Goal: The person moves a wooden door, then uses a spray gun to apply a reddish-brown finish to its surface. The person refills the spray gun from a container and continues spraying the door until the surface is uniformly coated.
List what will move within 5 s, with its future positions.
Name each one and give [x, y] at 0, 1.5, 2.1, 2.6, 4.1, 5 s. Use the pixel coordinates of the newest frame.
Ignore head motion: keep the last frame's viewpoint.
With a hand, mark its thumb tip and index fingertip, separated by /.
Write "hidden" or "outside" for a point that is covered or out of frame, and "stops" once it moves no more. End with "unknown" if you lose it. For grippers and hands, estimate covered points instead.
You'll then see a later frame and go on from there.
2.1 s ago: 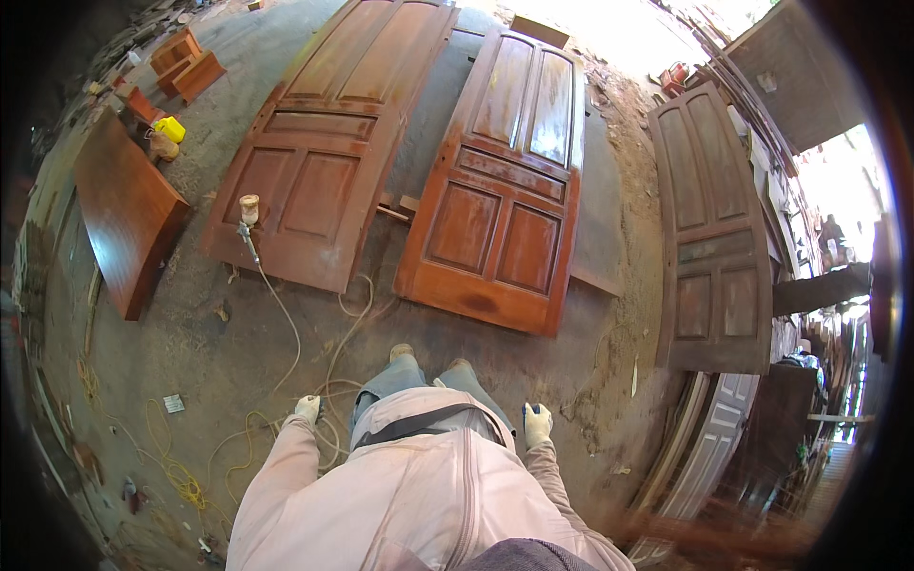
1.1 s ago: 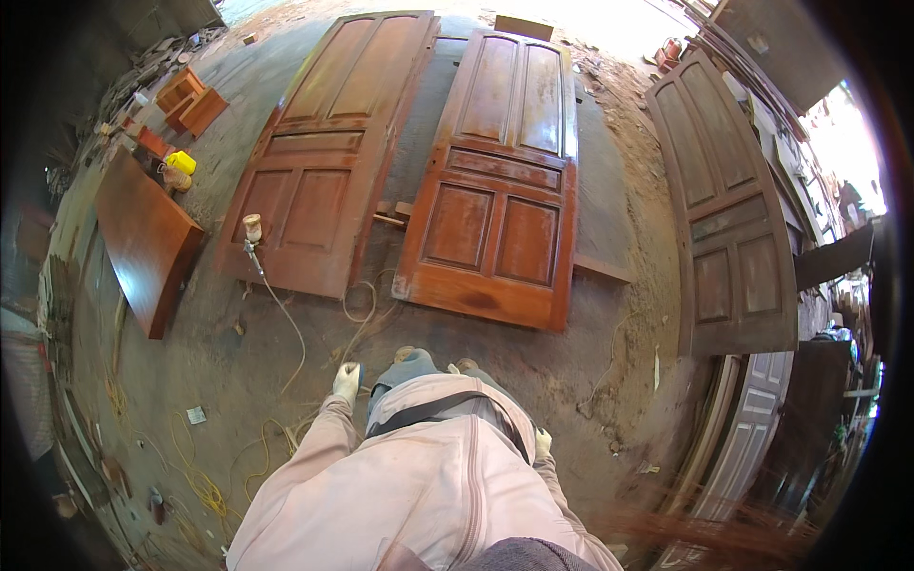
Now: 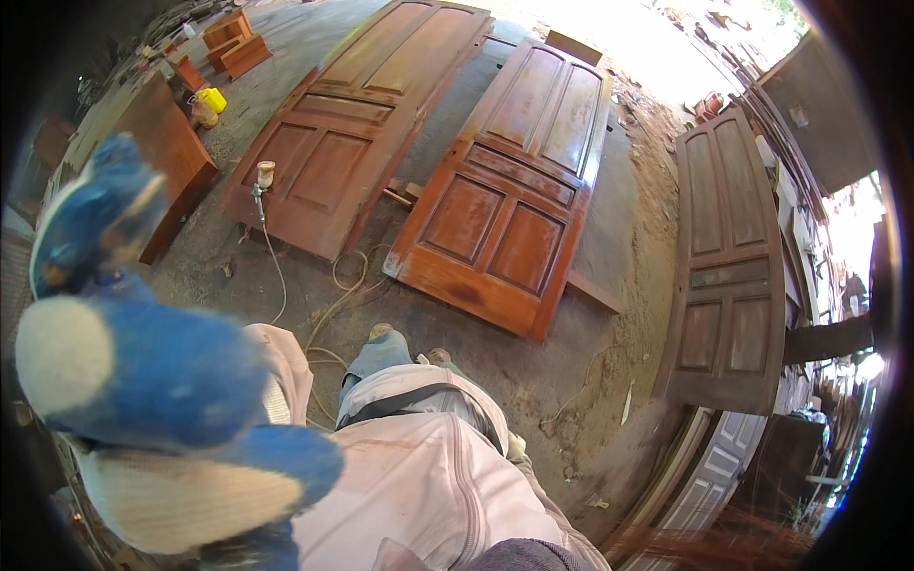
left hand: [99, 526]/[50, 346] [291, 431]/[311, 391] [302, 402]/[316, 378] [296, 395]/[315, 369] [579, 322]/[576, 318] [655, 395]/[651, 391]
right hand: [503, 427]/[500, 432] [492, 396]/[489, 407] [473, 378]/[475, 388] [471, 374]/[472, 386] [459, 542]/[435, 562] [524, 519]/[506, 524]

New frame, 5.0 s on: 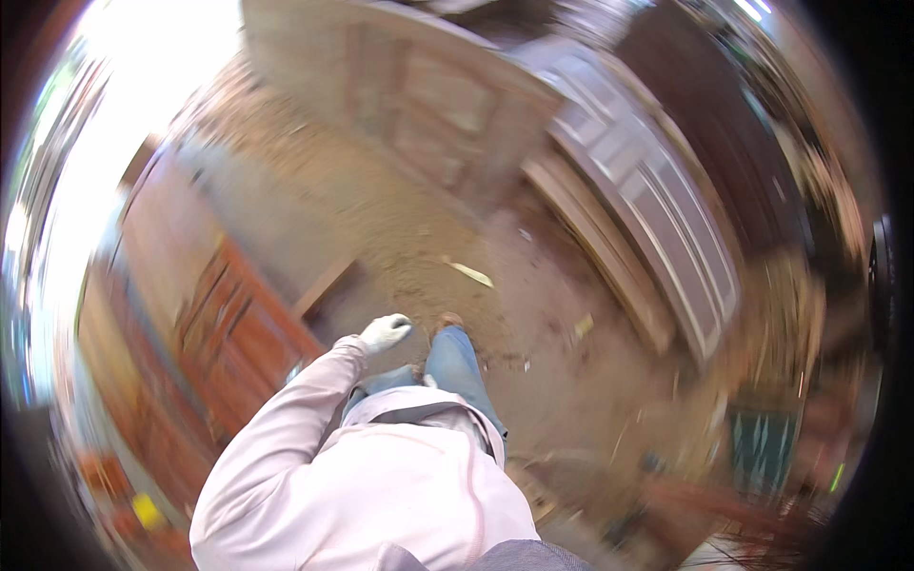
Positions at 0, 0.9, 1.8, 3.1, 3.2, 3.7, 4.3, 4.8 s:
left hand: [408, 330]/[407, 324] [335, 324]/[338, 330] [230, 212]/[233, 215] [182, 141]/[186, 146] [179, 147]/[180, 153] [134, 163]/[141, 164] [139, 156]/[143, 157] [182, 124]/[180, 127]
right hand: [496, 489]/[498, 497] [398, 173]/[403, 167] [289, 77]/[293, 78] [149, 86]/[152, 87] [144, 101]/[147, 102] [133, 146]/[137, 144] [130, 197]/[132, 193] [128, 174]/[132, 169]

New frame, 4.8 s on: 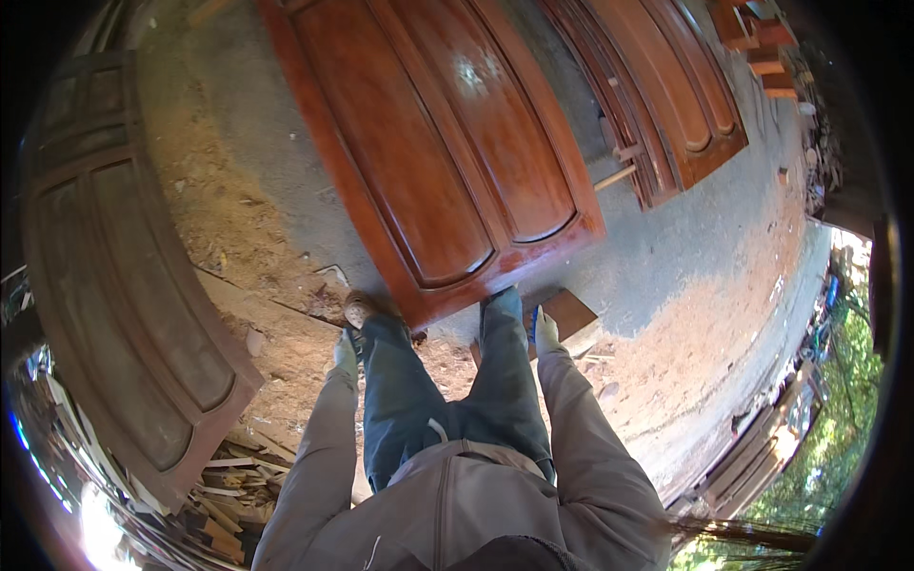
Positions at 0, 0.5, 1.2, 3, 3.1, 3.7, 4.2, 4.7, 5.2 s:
reddish-brown paneled wooden door: [426, 107] [426, 115] [440, 157] [454, 156] [447, 158] [471, 90] [526, 55] [545, 80] [551, 70]
left hand: [343, 327]/[359, 331] [372, 330]/[383, 331] [417, 331]/[431, 332] [456, 319]/[461, 314] [456, 318]/[461, 313] [502, 289]/[504, 287] [573, 266]/[567, 268] [596, 267]/[591, 268] [565, 277]/[564, 289]
right hand: [536, 306]/[528, 321] [602, 260]/[585, 264] [600, 248]/[589, 248] [612, 226]/[603, 233] [612, 224]/[604, 231] [631, 172]/[626, 181] [675, 121]/[671, 132] [697, 86]/[695, 100] [746, 165]/[740, 184]

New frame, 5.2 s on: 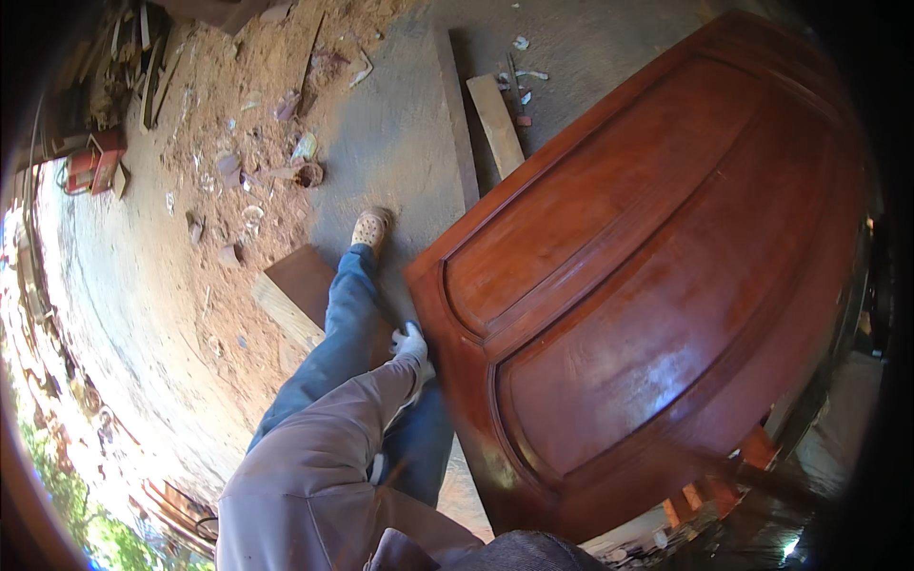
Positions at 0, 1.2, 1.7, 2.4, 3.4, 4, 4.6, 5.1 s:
reddish-brown paneled wooden door: [650, 257] [505, 200] [475, 144] [406, 45] [479, 77] [498, 144] [515, 171] [511, 173]
left hand: [418, 326]/[403, 330] [288, 464]/[249, 385] [246, 435]/[197, 356] [93, 173]/[99, 164] [168, 85]/[178, 86] [266, 122]/[267, 128] [324, 132]/[313, 147] [330, 136]/[323, 141]
right hand: [634, 503]/[606, 503] [396, 381]/[373, 373] [387, 293]/[364, 281] [377, 271]/[373, 246] [340, 285]/[364, 291] [397, 315]/[414, 319] [428, 319]/[433, 329] [443, 317]/[438, 322]

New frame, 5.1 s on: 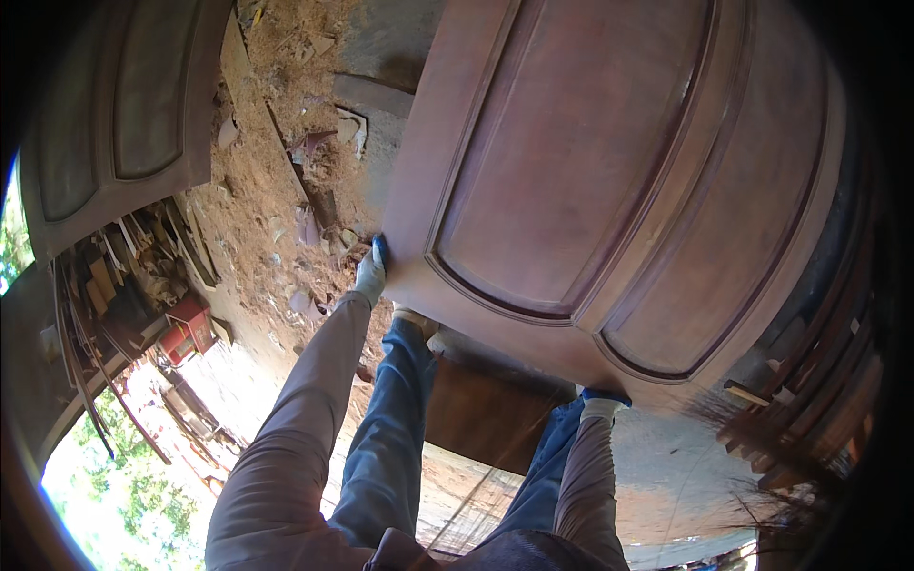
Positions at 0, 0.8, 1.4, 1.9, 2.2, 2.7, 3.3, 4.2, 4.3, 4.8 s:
left hand: [378, 239]/[377, 238] [335, 442]/[342, 449] [269, 402]/[281, 406] unknown
right hand: [618, 369]/[613, 372] [597, 519]/[589, 513] [566, 502]/[586, 485] [556, 504]/[556, 497] [525, 519]/[523, 499] [386, 447]/[403, 434] unknown

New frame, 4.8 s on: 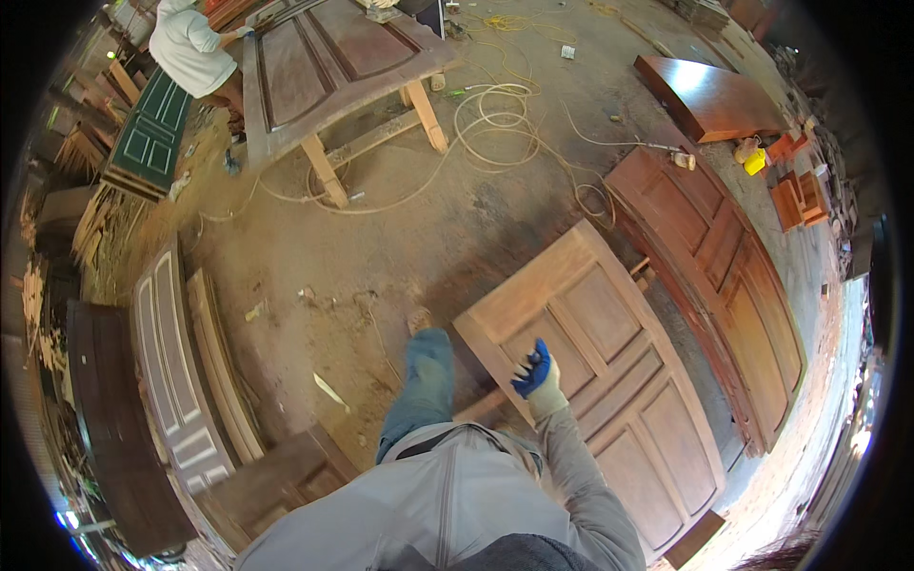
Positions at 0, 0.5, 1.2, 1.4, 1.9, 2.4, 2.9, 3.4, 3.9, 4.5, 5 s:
beige air hose with green nozzle: [494, 126] [494, 126] [494, 126] [494, 126] [500, 120] [521, 94] [554, 107] [556, 150] [463, 142] [402, 167] [415, 187]
left hand: [347, 456]/[354, 466] [353, 198]/[351, 202] [490, 133]/[487, 141] [503, 112]/[497, 114] [514, 116]/[507, 119] [535, 96]/[527, 98] [483, 125]/[486, 133] [488, 208]/[480, 223] [431, 139]/[433, 153] [346, 135]/[337, 144] [373, 160]/[374, 154]
right hand: [537, 338]/[537, 362] [547, 265]/[531, 263] [580, 165]/[566, 169] [565, 213]/[553, 218] [518, 250]/[509, 258] [605, 101]/[579, 98] [634, 58]/[632, 68] outside [530, 264]/[512, 277] [466, 225]/[456, 229] [466, 213]/[483, 212]

